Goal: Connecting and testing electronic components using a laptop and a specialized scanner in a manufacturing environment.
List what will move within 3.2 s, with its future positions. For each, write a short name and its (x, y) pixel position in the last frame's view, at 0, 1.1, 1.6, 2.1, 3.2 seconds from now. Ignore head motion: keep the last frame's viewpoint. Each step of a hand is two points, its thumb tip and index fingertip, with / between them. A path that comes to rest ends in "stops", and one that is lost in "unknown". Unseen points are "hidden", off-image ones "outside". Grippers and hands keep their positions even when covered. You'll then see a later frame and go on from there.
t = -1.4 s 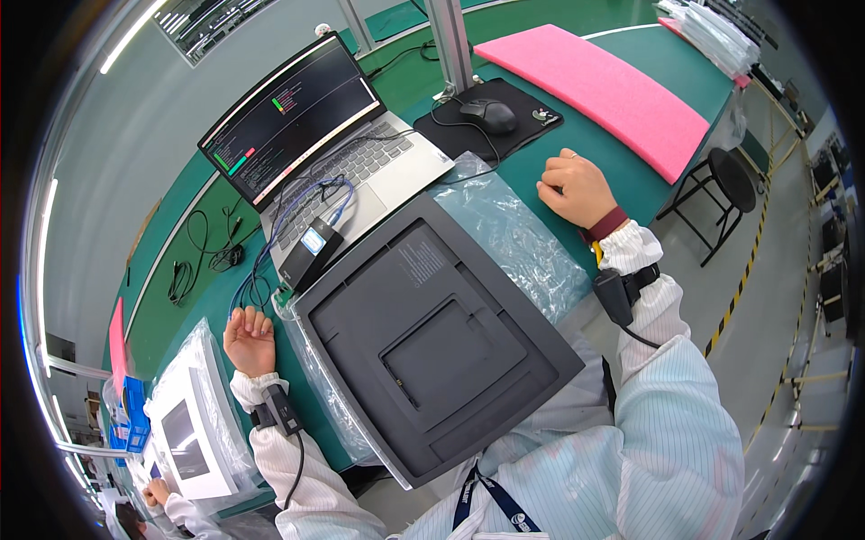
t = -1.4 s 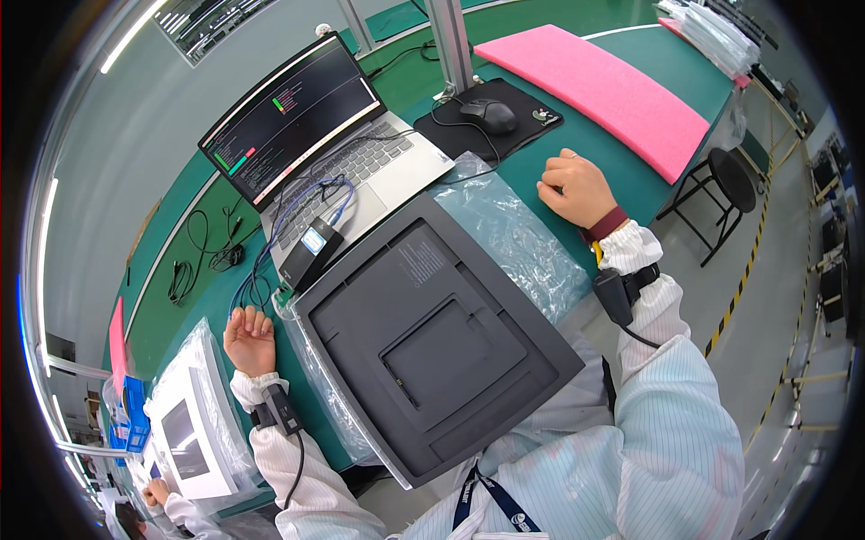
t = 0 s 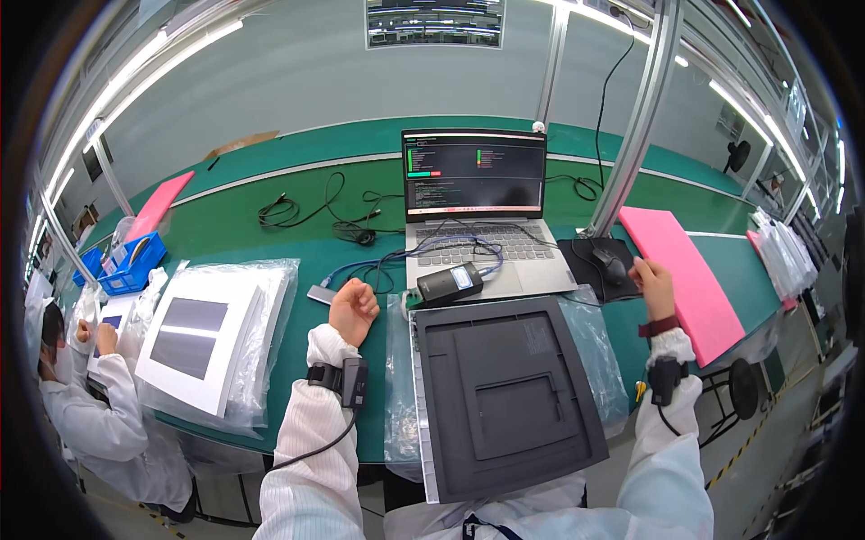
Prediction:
right hand: (636, 259)/(632, 278) (628, 334)/(636, 335) (625, 336)/(632, 339) (626, 340)/(634, 343) (630, 342)/(637, 346)

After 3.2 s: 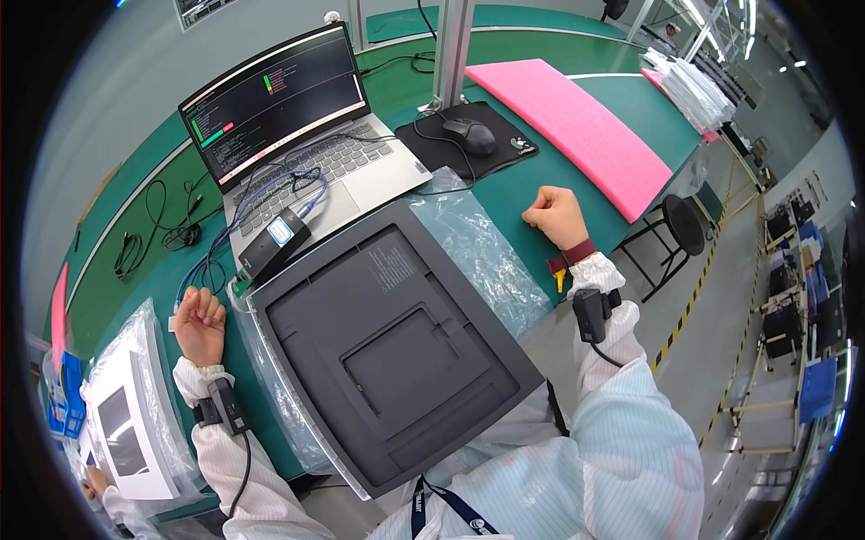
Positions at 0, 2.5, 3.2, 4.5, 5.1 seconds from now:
right hand: (528, 214)/(538, 217) (529, 199)/(527, 208) stops

